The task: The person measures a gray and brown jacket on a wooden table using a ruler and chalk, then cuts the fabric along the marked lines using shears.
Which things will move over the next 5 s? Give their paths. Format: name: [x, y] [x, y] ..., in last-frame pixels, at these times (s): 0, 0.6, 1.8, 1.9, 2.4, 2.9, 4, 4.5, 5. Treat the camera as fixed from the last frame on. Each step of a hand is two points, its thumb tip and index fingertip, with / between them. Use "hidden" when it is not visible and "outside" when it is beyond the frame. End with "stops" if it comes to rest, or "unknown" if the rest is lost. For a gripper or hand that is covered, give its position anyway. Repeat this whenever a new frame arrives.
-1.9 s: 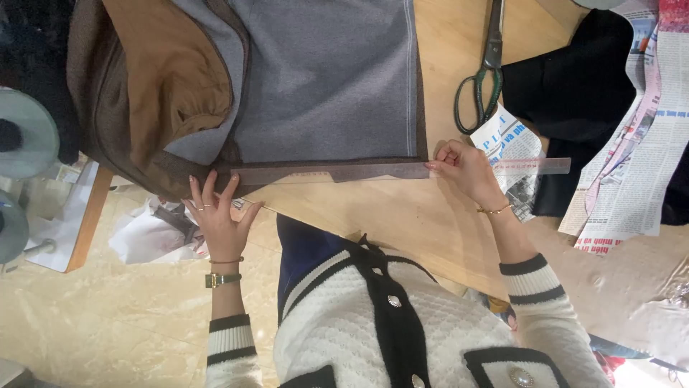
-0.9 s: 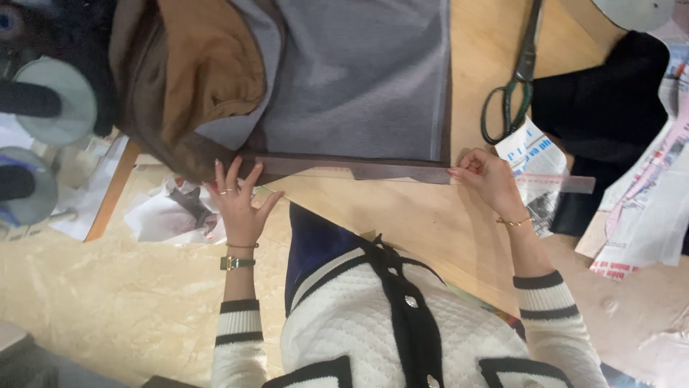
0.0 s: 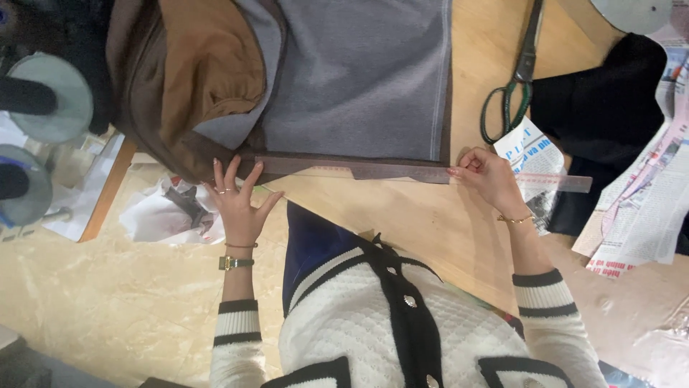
gray and brown jacket: [289, 81] [289, 81] [289, 81] [293, 67] [292, 52] [294, 52] [294, 43] [303, 49] [299, 47]
clear plastic ruler: [415, 174] [414, 172] [506, 121] [547, 115] [551, 140] stops
left hand: [283, 192]/[263, 164] [284, 191]/[264, 164] [317, 183]/[308, 164] [335, 181]/[332, 163] [343, 160]/[343, 153] [354, 185]/[356, 182] [334, 169]/[332, 160] [367, 201]/[370, 188] [328, 83]/[327, 58]
right hand: [448, 175]/[460, 170] [449, 173]/[461, 169] [554, 150]/[562, 156] [575, 150]/[589, 152] [438, 174]/[447, 166] [381, 156]/[373, 145] [426, 179]/[442, 177] [465, 198]/[481, 188] [428, 191]/[428, 186]

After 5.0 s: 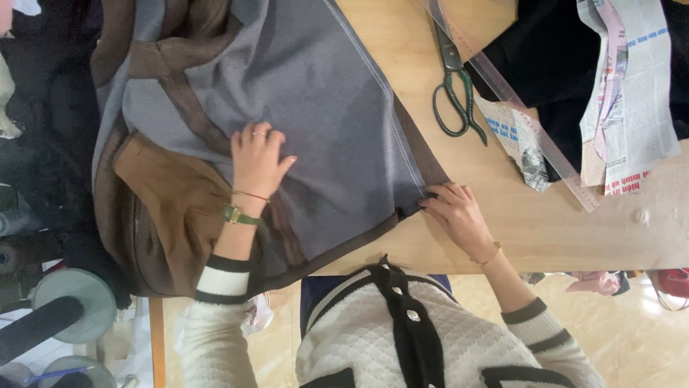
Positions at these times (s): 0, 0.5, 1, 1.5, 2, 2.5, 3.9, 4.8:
gray and brown jacket: [253, 145] [249, 142] [255, 133] [248, 130] [249, 130] [249, 131] [281, 131] [263, 94]
left hand: [292, 160]/[281, 142] [226, 61]/[184, 28] [356, 159]/[354, 150] [406, 207]/[403, 204] [409, 210]/[407, 205] [413, 212]/[414, 208] outside outside
right hand: [426, 208]/[423, 203] [448, 198]/[446, 195] [468, 193]/[465, 175] [441, 203]/[437, 196] [447, 197]/[449, 190] [441, 182]/[450, 178] [448, 189]/[456, 180] [372, 96]/[369, 78]

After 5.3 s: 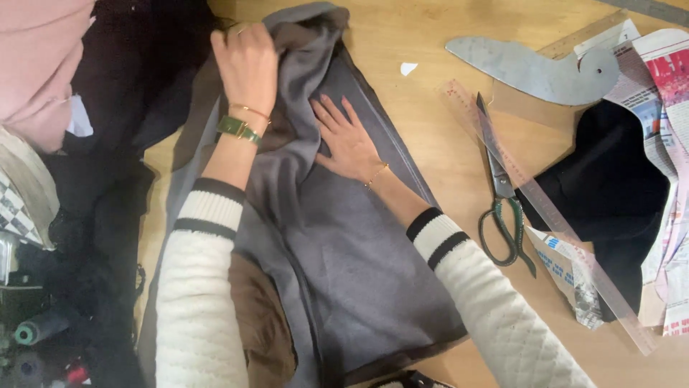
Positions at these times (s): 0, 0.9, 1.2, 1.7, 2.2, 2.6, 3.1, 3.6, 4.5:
gray and brown jacket: [301, 221] [314, 210] [297, 208] stops
clear plastic ruler: [540, 207] [540, 207] [540, 207] [526, 198] [491, 185] [395, 198] [423, 184] [420, 183] [424, 177]
white tailor's chalk: [408, 68] [408, 68] [408, 68] [408, 68] [408, 68] [408, 68] [407, 68] [371, 51] [364, 60]
left hand: [252, 36]/[261, 45] [348, 65]/[359, 37] [349, 64]/[360, 36] [422, 158]/[422, 135] [447, 168]/[465, 157] [369, 118]/[370, 119] [369, 102]/[369, 107] stops
right hand: [311, 155]/[306, 112] [365, 158]/[371, 117] [485, 193]/[480, 171] [534, 224]/[554, 210] [513, 237]/[507, 230] [419, 131]/[426, 133] [402, 73]/[410, 70] [371, 45]/[375, 50] [373, 42]/[372, 62]

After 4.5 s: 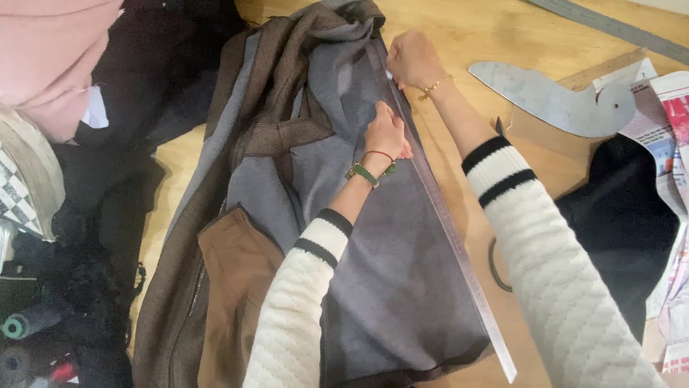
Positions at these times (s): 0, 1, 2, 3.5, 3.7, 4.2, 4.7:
gray and brown jacket: [301, 210] [301, 210] [301, 210] [292, 247] stops
clear plastic ruler: [433, 194] [433, 200] [433, 195] [522, 297] [510, 294] stops
white tailor's chalk: [389, 74] [432, 130] [412, 127] outside outside outside outside
left hand: [392, 116]/[393, 119] [400, 119]/[396, 119] [391, 115]/[393, 116] [463, 351]/[462, 346] [471, 348]/[471, 343] [479, 352]/[476, 344] [477, 352]/[482, 347]
right hand: [399, 58]/[397, 77] [434, 129]/[432, 123] [415, 117]/[412, 125] outside outside outside outside

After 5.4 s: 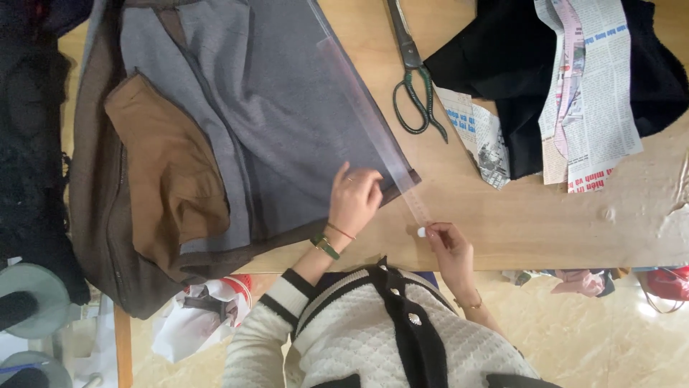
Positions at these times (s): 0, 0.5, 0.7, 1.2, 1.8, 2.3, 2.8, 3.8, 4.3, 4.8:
clear plastic ruler: [375, 131] [343, 107] [338, 96] [346, 98] [349, 89] [354, 108] [363, 112] stops
white tailor's chalk: [422, 232] [385, 199] [378, 186] [404, 219] [411, 212] [409, 161] outside [364, 84] [368, 103] [410, 146]
left hand: [376, 183]/[380, 178] [332, 81]/[309, 48] [331, 68]/[306, 32] [324, 33]/outside [336, 53]/[306, 8] [336, 55]/[304, 2] [342, 63]/[306, 5] [366, 130]/[348, 82] [378, 147]/[352, 94] [380, 148]/[350, 94]
right hand: [427, 232]/[427, 229] [393, 198]/[389, 200] [385, 185]/[381, 187] [414, 216]/[407, 222] [418, 211]/[413, 212] [417, 159]/[415, 164] outside [367, 80]/[369, 82] [370, 101]/[365, 102] [416, 141]/[408, 140]

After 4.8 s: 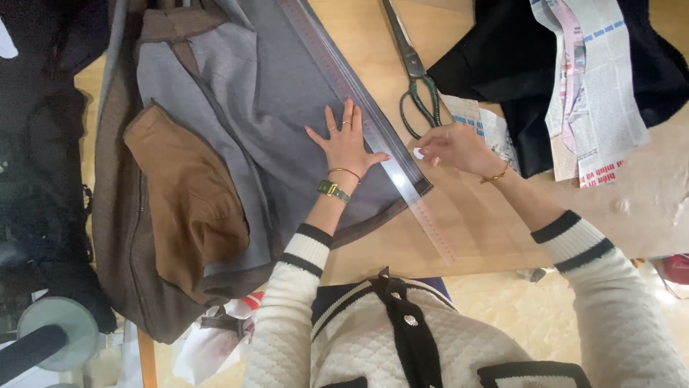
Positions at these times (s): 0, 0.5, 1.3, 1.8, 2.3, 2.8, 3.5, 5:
gray and brown jacket: [245, 156] [245, 156] [245, 156] [245, 156] [245, 156] [245, 156] [245, 156] [239, 169]
clear plastic ruler: [366, 124] [369, 128] [375, 136] [375, 141] [375, 141] [382, 149] [362, 138] [475, 90]
white tailor's chalk: [418, 154] [403, 163] [431, 197] [394, 150] [427, 192] [414, 177] [428, 264] hidden
left hand: [388, 158]/[356, 108] [391, 163]/[357, 108] [390, 163]/[357, 108] [393, 165]/[357, 107] [389, 165]/[355, 109] [406, 183]/[380, 134] [404, 208]/[396, 199] [406, 203]/[405, 195]
right hand: [423, 149]/[415, 148] [407, 161]/[403, 160] [433, 195]/[432, 192] [396, 149]/[394, 146] [422, 192]/[422, 195] [414, 176]/[413, 174] [428, 268]/[430, 260] [429, 192]/[433, 183]

